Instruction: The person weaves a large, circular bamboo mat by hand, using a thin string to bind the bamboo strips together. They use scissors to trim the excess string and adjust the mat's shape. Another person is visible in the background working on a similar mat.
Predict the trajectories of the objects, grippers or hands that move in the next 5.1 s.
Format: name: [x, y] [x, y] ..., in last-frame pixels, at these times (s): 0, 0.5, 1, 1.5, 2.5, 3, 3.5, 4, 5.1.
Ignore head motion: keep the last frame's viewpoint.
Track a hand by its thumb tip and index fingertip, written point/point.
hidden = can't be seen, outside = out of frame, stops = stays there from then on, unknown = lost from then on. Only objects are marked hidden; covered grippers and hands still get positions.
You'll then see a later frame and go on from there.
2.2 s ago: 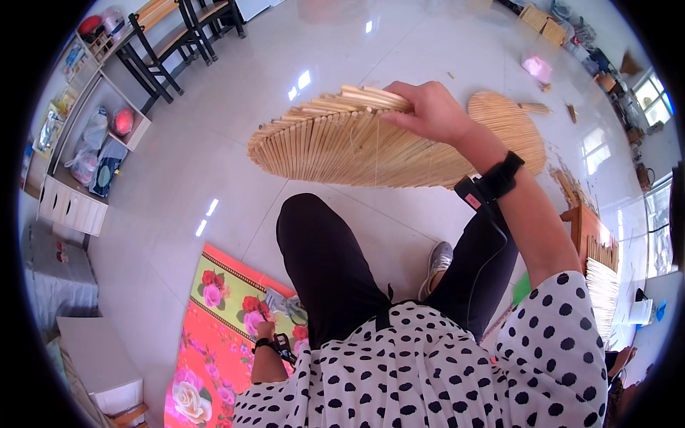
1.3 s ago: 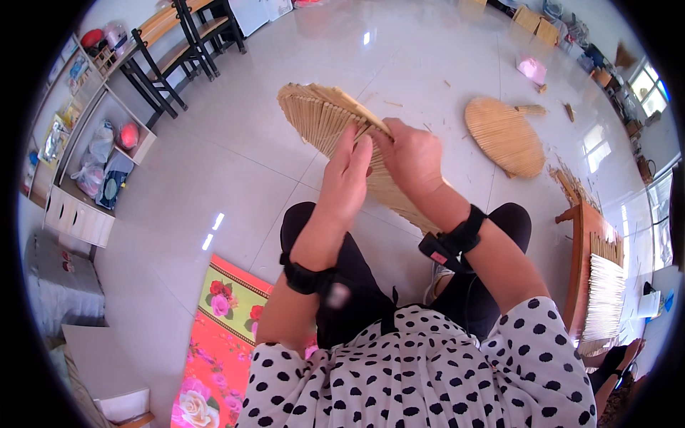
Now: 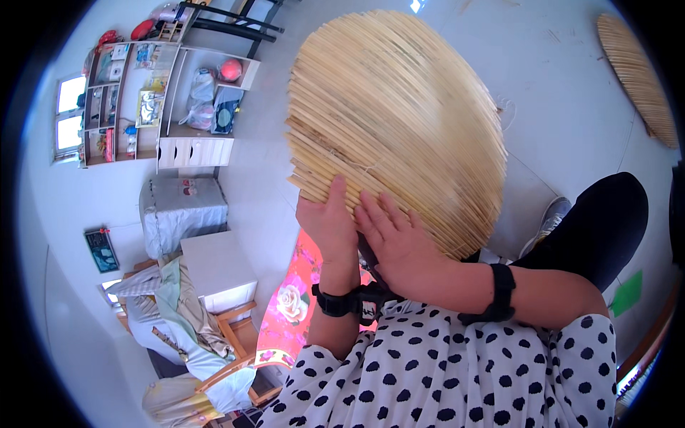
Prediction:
round bamboo stick mat: [396, 128] [398, 141] [396, 139] [392, 142] [408, 151] [446, 103] [531, 106] [524, 111] [520, 116]
left hand: [337, 175]/[326, 167] [343, 196]/[336, 183] [351, 196]/[344, 185] [354, 197]/[349, 188] [362, 196]/[354, 181] [460, 173]/[453, 136] [520, 173]/[518, 147] [536, 187]/[539, 162] [557, 193]/[539, 147]
right hand: [382, 261]/[364, 209] [392, 217]/[392, 191] [372, 183]/[377, 189] [376, 176]/[378, 183] [408, 247]/[415, 202] [476, 196]/[499, 183] [574, 183]/[588, 175] [583, 195]/[596, 184] [533, 213]/[559, 195]

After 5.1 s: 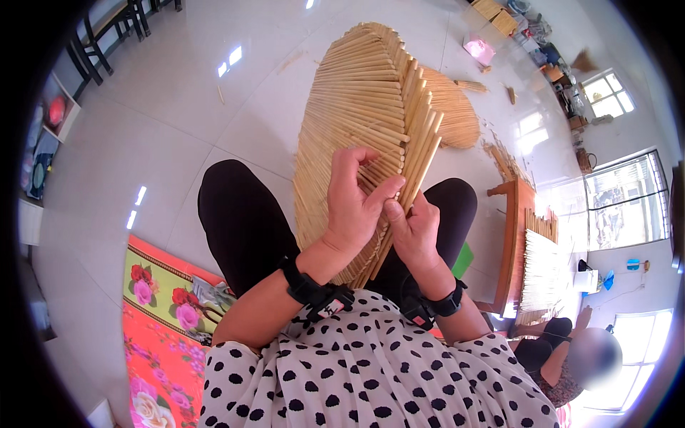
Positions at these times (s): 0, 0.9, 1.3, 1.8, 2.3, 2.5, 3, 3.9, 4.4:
round bamboo stick mat: [359, 134] [365, 140] [367, 138] [356, 131] [348, 125] [347, 126] [339, 124] [328, 121] [280, 136]
left hand: [395, 178]/[374, 153] [419, 232]/[398, 179] [424, 241]/[401, 181] [396, 199]/[387, 168] [391, 170]/[387, 153] [393, 171]/[388, 156] [377, 166]/[375, 148] [378, 223]/[322, 152] [258, 178]/[247, 172]
right hand: [379, 199]/[392, 185] [415, 172]/[424, 159] [416, 167]/[426, 158] [410, 158]/[419, 148] [408, 171]/[418, 158] [409, 176]/[418, 160] [394, 168]/[406, 152] [378, 223]/[356, 157] [249, 307]/[261, 203]

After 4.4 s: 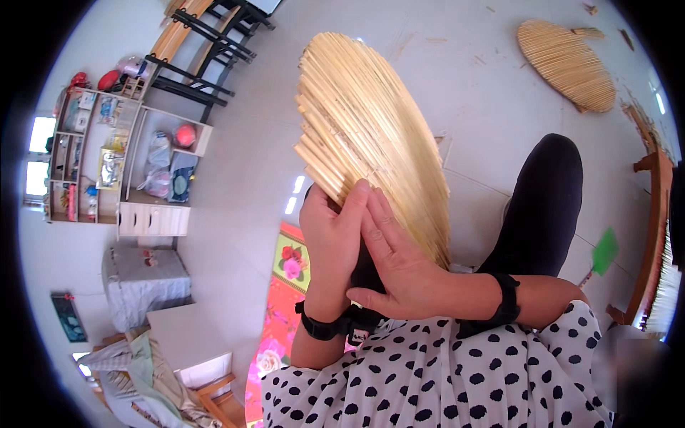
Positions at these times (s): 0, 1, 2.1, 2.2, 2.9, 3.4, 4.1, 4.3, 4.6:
round bamboo stick mat: [375, 139] [373, 176] [364, 206] stops
left hand: [359, 181]/[355, 175] [311, 190]/[300, 179] [310, 222]/[311, 217] [310, 221]/[312, 216] [320, 239]/[325, 231] [352, 252]/[356, 256] [357, 265]/[362, 268] [357, 260]/[361, 265] [350, 248]/[355, 249]
right hand: [350, 292]/[366, 203] [424, 289]/[422, 280] [397, 270]/[384, 242] [398, 269]/[384, 242] [393, 243]/[395, 240] [394, 245]/[397, 239] [393, 249]/[396, 241] stops

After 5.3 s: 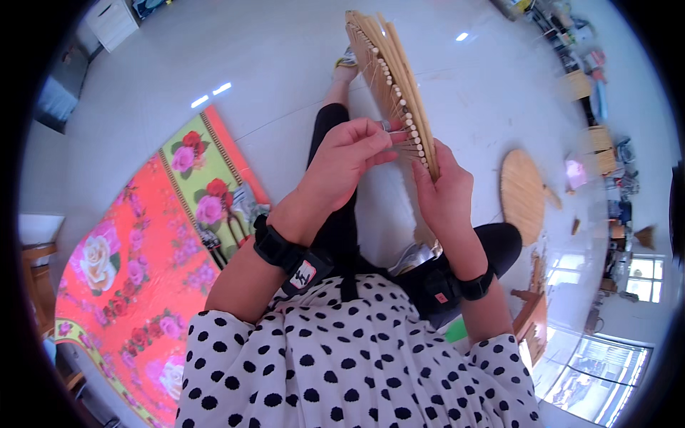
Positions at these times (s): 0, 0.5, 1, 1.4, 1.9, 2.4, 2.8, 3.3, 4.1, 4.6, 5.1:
round bamboo stick mat: [394, 96] [424, 120] [420, 116] [425, 121] [427, 117] [427, 117] [429, 118] [433, 121] [447, 132] [454, 142] [451, 136]
thin binding string: [391, 131] [450, 135] [443, 135] [446, 137] [446, 141] [458, 151] [458, 152] [466, 160] [488, 183] [478, 175] [484, 166]
left hand: [386, 131]/[386, 143] [454, 140]/[454, 147] [456, 134]/[450, 145] [451, 145]/[446, 154] [441, 138]/[444, 145] [453, 118]/[451, 122] [456, 116]/[453, 122] [466, 116]/[461, 121] [494, 150]/[491, 160] [474, 167]/[471, 165] [489, 149]/[483, 150]
right hand: [417, 163]/[427, 139] [478, 155]/[483, 135] [467, 172]/[476, 148] [467, 178]/[476, 152] [466, 169]/[473, 145] [473, 181]/[482, 156] [475, 182]/[484, 157] [481, 185]/[488, 161] [493, 125]/[505, 132] [504, 127]/[508, 129] [498, 126]/[502, 127]

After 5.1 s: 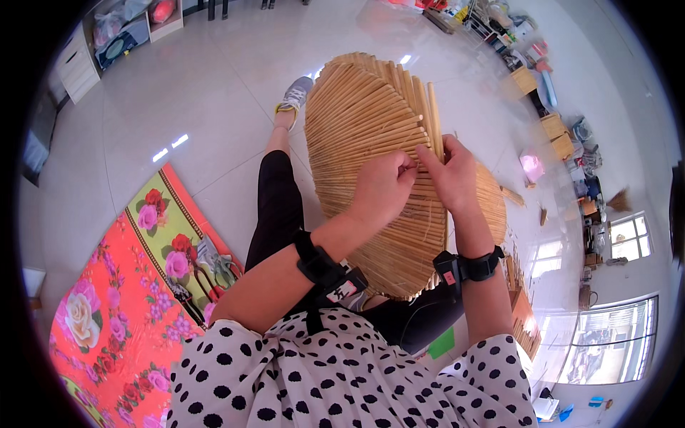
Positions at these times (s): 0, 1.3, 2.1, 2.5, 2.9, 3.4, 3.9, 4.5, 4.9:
thin binding string: [414, 187] [409, 211] [414, 199] [402, 224] [391, 215] [409, 212] [412, 209] [391, 226] [352, 231]
left hand: [415, 170]/[411, 172] [401, 191]/[409, 199] [421, 218]/[420, 229] [362, 256]/[373, 244] [334, 212]/[331, 200] [396, 180]/[390, 182] [376, 150]/[377, 158] [345, 295]/[349, 288] [265, 275]/[270, 268]
right hand: [420, 147]/[428, 146] [409, 145]/[418, 141] [413, 133]/[431, 140] [424, 138]/[438, 145] [414, 141]/[429, 148] [409, 144]/[424, 147] [403, 144]/[415, 147] [416, 133]/[427, 133] [414, 135]/[427, 136]

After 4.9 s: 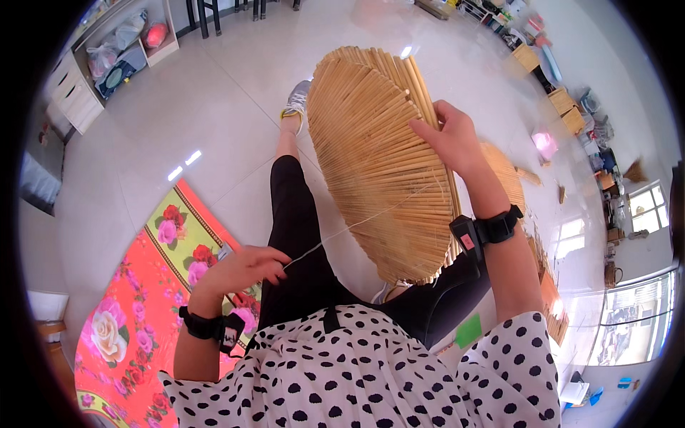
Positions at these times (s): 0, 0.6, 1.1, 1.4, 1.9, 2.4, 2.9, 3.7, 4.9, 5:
round bamboo stick mat: [383, 160] [384, 164] [390, 158] [390, 158] [391, 158] [407, 166] [406, 159] [407, 149] [392, 220] [393, 221]
thin binding string: [359, 223] [416, 192] [425, 190] [434, 171] [450, 165] [450, 165] hidden hidden hidden hidden
left hand: [280, 273]/[285, 267] [390, 210]/[391, 169] [415, 255]/[423, 235] [359, 175]/[358, 137] [357, 83]/[408, 40] [365, 111]/[384, 86] [380, 119]/[378, 100] [388, 127]/[390, 115] [361, 269]/[373, 255] [363, 271]/[374, 257]
right hand: [412, 121]/[426, 121] [417, 129]/[421, 125] [443, 168]/[442, 150] [447, 163]/[447, 148] [455, 153]/[454, 136] [468, 152]/[463, 136] [463, 153]/[461, 132] [415, 145]/[429, 139] [410, 271]/[404, 255] [411, 273]/[405, 256]

